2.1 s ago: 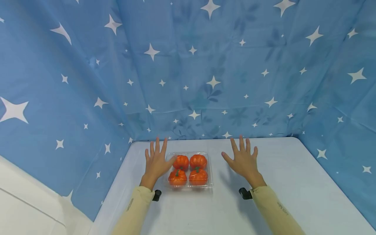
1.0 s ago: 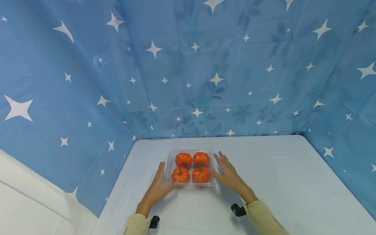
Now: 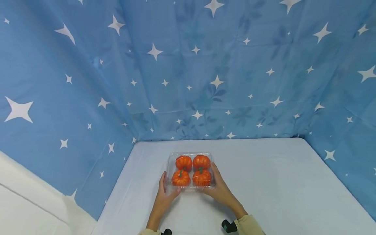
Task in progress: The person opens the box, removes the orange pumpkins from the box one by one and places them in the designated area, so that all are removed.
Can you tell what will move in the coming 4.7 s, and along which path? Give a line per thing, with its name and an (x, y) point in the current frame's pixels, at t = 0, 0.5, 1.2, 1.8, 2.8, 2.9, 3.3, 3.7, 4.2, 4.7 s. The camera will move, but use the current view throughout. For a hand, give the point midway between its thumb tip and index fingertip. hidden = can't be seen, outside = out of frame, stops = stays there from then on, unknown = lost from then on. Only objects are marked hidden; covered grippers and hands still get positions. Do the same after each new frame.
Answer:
right hand: (208, 175) (207, 175) (208, 177) (208, 177) (215, 178) (215, 178) (215, 178) (216, 179) (215, 171) (214, 152)

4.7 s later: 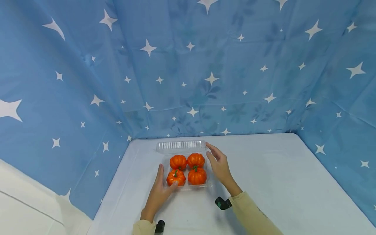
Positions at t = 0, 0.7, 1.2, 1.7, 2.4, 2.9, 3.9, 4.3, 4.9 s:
small orange pumpkin: (196, 161) (196, 161) (196, 161) (196, 161) (196, 161) (196, 166) (196, 159) (204, 158) (221, 161)
right hand: (209, 148) (211, 126) (213, 133) (214, 137) (197, 148) (197, 164) (198, 155) (208, 152) (229, 153)

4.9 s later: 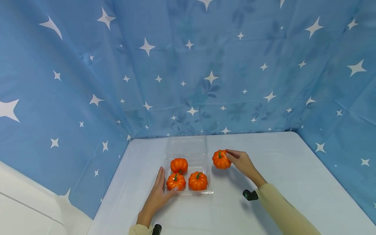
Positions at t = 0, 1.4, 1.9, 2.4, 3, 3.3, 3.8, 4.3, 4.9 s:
right hand: (229, 152) (233, 158) (235, 152) (227, 150) (204, 164) (198, 174) (197, 180) (196, 180) (197, 175)

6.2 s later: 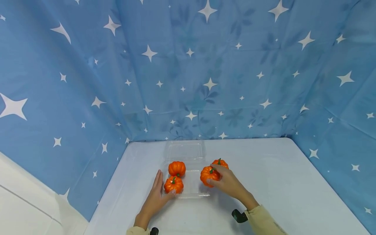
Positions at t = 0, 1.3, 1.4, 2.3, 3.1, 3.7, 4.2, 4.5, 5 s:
small orange pumpkin: (210, 176) (223, 186) (223, 186) (223, 186) (225, 183) stops
right hand: (211, 174) (225, 183) (225, 184) (227, 181) (221, 174) (212, 171) (204, 167) (197, 163) (187, 159)

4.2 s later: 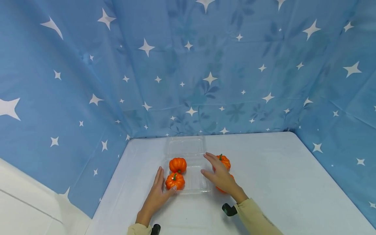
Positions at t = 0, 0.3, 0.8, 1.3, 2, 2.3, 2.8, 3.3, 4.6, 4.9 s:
small orange pumpkin: (178, 165) (178, 165) (178, 165) (178, 165) (177, 165) (176, 166) (176, 164) (176, 161) (197, 154) (204, 152)
right hand: (205, 163) (198, 159) (188, 156) (182, 154) (175, 162) (177, 164) (176, 162) (177, 158) (204, 149) (211, 146)

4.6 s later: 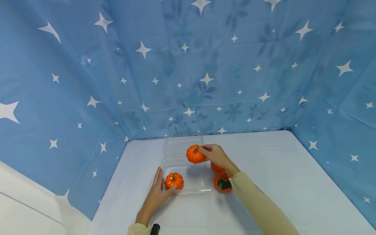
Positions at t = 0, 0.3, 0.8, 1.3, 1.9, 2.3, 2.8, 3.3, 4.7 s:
small orange pumpkin: (196, 154) (202, 152) (215, 150) (232, 155) (240, 162) (239, 164) (237, 163) (238, 162) (233, 162)
right hand: (202, 149) (209, 146) (223, 146) (240, 150) (248, 158) (248, 160) (247, 160) (251, 159) (232, 148)

